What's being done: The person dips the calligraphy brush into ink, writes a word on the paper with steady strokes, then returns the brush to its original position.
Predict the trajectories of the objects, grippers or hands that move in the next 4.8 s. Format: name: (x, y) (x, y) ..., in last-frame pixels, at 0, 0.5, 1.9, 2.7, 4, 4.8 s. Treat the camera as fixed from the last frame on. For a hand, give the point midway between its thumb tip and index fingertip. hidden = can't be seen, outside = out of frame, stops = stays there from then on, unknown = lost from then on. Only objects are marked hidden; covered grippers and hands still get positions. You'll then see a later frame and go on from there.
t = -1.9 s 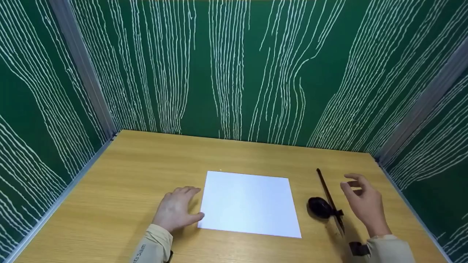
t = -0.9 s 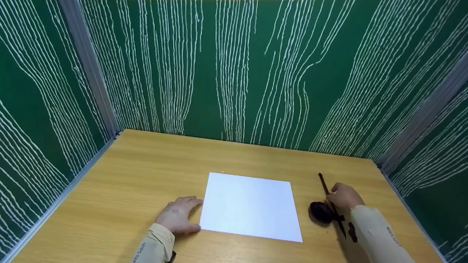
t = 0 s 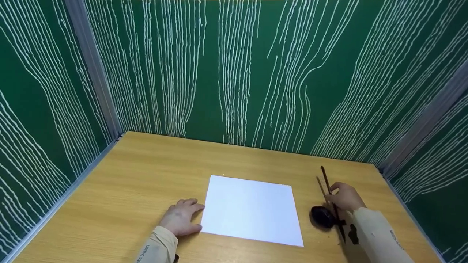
dark calligraphy brush: (333, 202) (345, 191) (347, 194) (352, 192) (359, 192) (373, 191)
right hand: (338, 194) (352, 177) (358, 185) (364, 184) (374, 184) (388, 184)

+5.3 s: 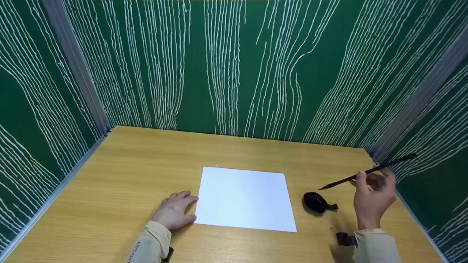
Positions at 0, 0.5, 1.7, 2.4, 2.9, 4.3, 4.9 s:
dark calligraphy brush: (364, 173) (351, 169) (311, 156) (292, 150) (282, 149) (260, 149) (256, 148)
right hand: (375, 167) (363, 162) (322, 150) (303, 144) (292, 143) (270, 142) (266, 141)

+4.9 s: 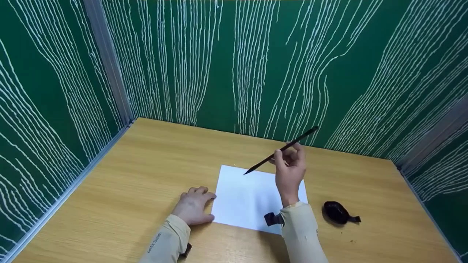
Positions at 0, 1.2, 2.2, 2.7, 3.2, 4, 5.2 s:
dark calligraphy brush: (279, 151) (258, 152) (257, 153) (254, 154) (253, 155) (250, 157) (247, 159)
right hand: (290, 146) (266, 147) (265, 148) (262, 150) (261, 152) (257, 155) (254, 157)

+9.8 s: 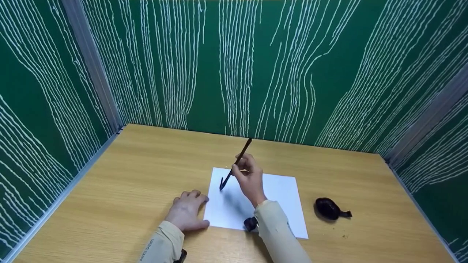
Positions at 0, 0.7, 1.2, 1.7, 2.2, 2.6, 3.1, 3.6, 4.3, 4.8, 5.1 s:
dark calligraphy brush: (235, 165) (235, 166) (234, 168) (233, 170) (244, 163) stops
right hand: (243, 160) (243, 161) (242, 161) (241, 163) (254, 157) (252, 156) (250, 157) stops

